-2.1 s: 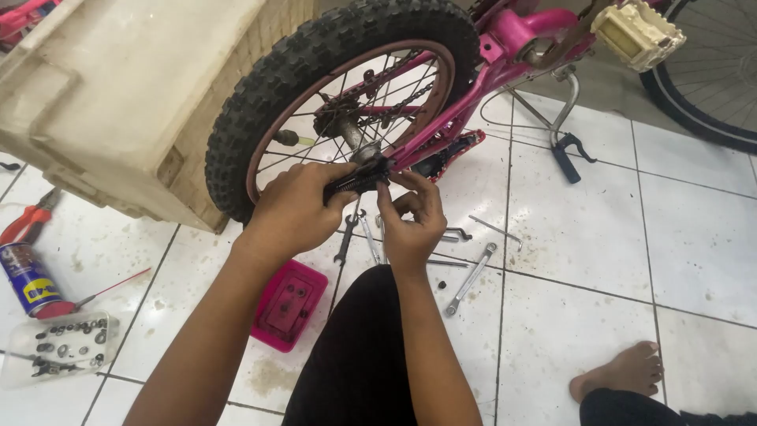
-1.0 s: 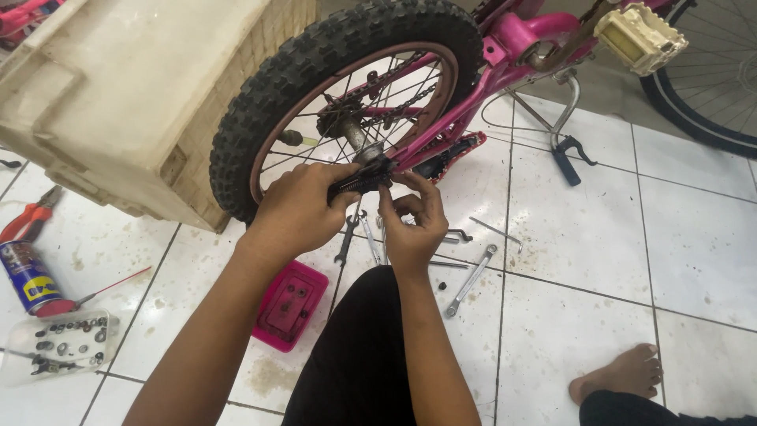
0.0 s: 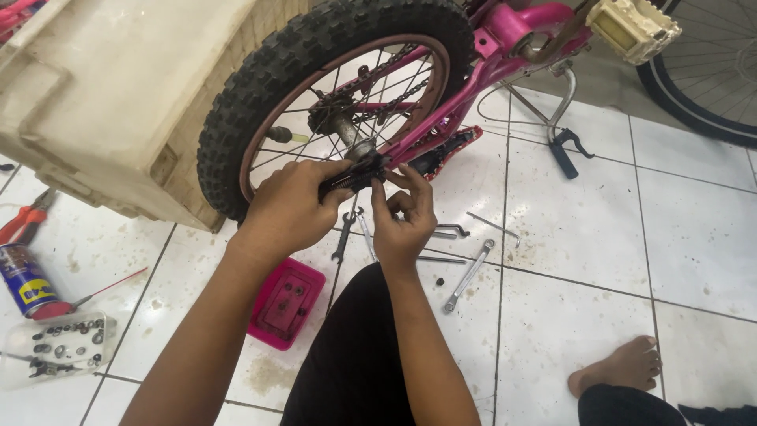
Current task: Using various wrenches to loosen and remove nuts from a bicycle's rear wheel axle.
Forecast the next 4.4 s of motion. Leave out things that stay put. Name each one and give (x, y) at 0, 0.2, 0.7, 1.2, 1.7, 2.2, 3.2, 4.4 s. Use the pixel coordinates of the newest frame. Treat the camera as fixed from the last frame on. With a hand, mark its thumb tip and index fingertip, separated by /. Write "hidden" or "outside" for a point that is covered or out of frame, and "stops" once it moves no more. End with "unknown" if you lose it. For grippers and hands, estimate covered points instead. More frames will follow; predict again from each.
small silver wrench: hidden hidden (409, 214) (405, 216) (401, 219) (395, 222) (375, 190) (272, 252)
black kickstand with spring: (344, 179) (343, 180) (347, 181) (351, 175) (351, 175) (357, 179) (343, 190) (357, 198)
left hand: (342, 198)/(343, 174) (341, 199)/(342, 175) (343, 199)/(344, 176) (341, 196)/(344, 175) (344, 191)/(343, 172) (351, 192)/(355, 172) (362, 207)/(358, 201) (254, 257)/(267, 249)
right hand: (377, 180)/(401, 166) (377, 179)/(400, 165) (431, 201)/(435, 193) (415, 227)/(410, 218) (419, 235)/(413, 227) (400, 213)/(409, 207) (389, 190)/(401, 178) (378, 187)/(388, 162)

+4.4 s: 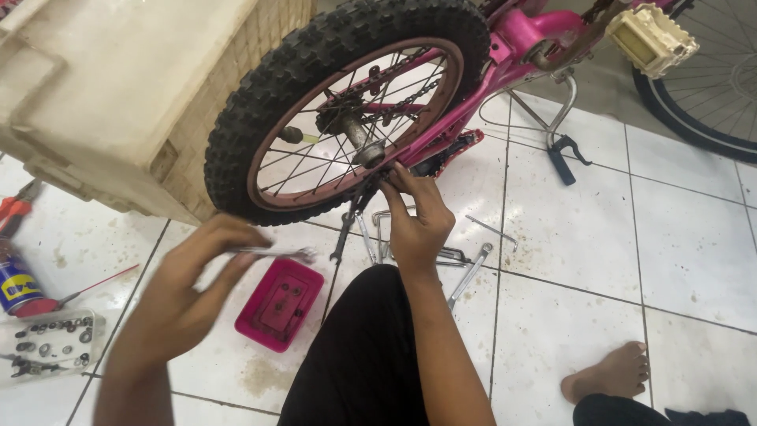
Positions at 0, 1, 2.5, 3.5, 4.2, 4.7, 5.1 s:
small silver wrench: (272, 252) (137, 322) hidden hidden hidden hidden hidden
black kickstand with spring: (361, 199) (357, 198) (357, 180) stops
left hand: (253, 258)/(267, 250) (341, 249)/(344, 224) (352, 198)/(362, 170) (351, 192)/(359, 166) (353, 192)/(356, 171) (350, 191)/(351, 170) (349, 195)/(350, 174)
right hand: (382, 188)/(394, 164) (381, 186)/(382, 177) (380, 183)/(398, 172) (380, 183)/(406, 168) (376, 183)/(398, 171) stops

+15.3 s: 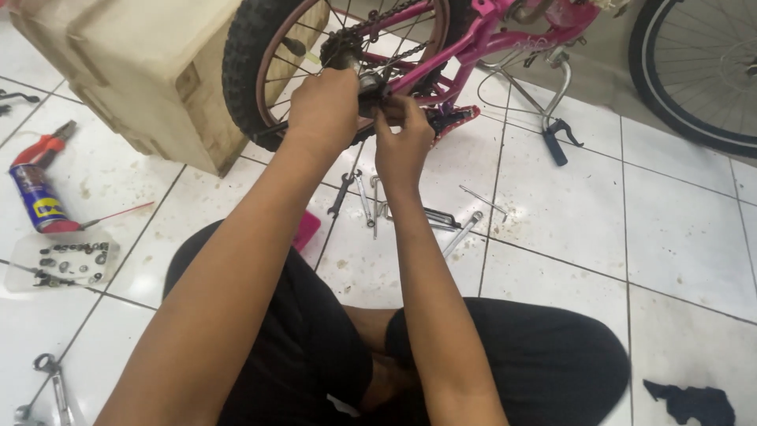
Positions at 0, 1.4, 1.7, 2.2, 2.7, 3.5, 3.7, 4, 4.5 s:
black kickstand with spring: (364, 104) (354, 89) stops
small dark axle nut: (381, 108) (383, 92) stops
left hand: (342, 110)/(342, 100) (351, 98)/(353, 85) (350, 100)/(353, 87) (348, 99)/(351, 94) (348, 92)/(351, 85) stops
right hand: (376, 113)/(382, 99) (377, 99)/(397, 80) stops

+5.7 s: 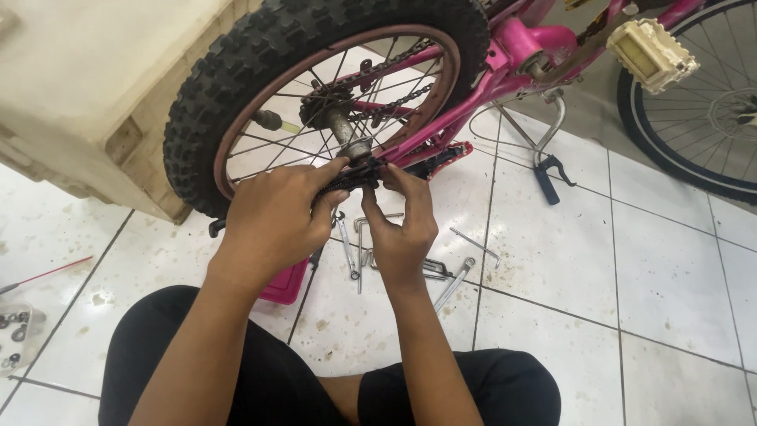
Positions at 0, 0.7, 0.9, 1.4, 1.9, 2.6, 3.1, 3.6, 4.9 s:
black kickstand with spring: (342, 181) (342, 183) (343, 183) (341, 182) (342, 184) (341, 182) (343, 181) (344, 182) (303, 192)
left hand: (336, 196)/(337, 174) (338, 196)/(339, 176) (338, 195)/(338, 178) (338, 196)/(339, 174) (340, 194)/(339, 173) (338, 191)/(339, 170) (340, 192)/(341, 169) (340, 192)/(340, 171) (415, 248)/(448, 225)
right hand: (366, 183)/(389, 163) (368, 182)/(389, 166) (368, 184)/(391, 166) (368, 183)/(392, 163) (367, 186)/(388, 169) (362, 187)/(389, 166) (366, 182)/(393, 164) (370, 184)/(395, 168) (430, 224)/(431, 221)

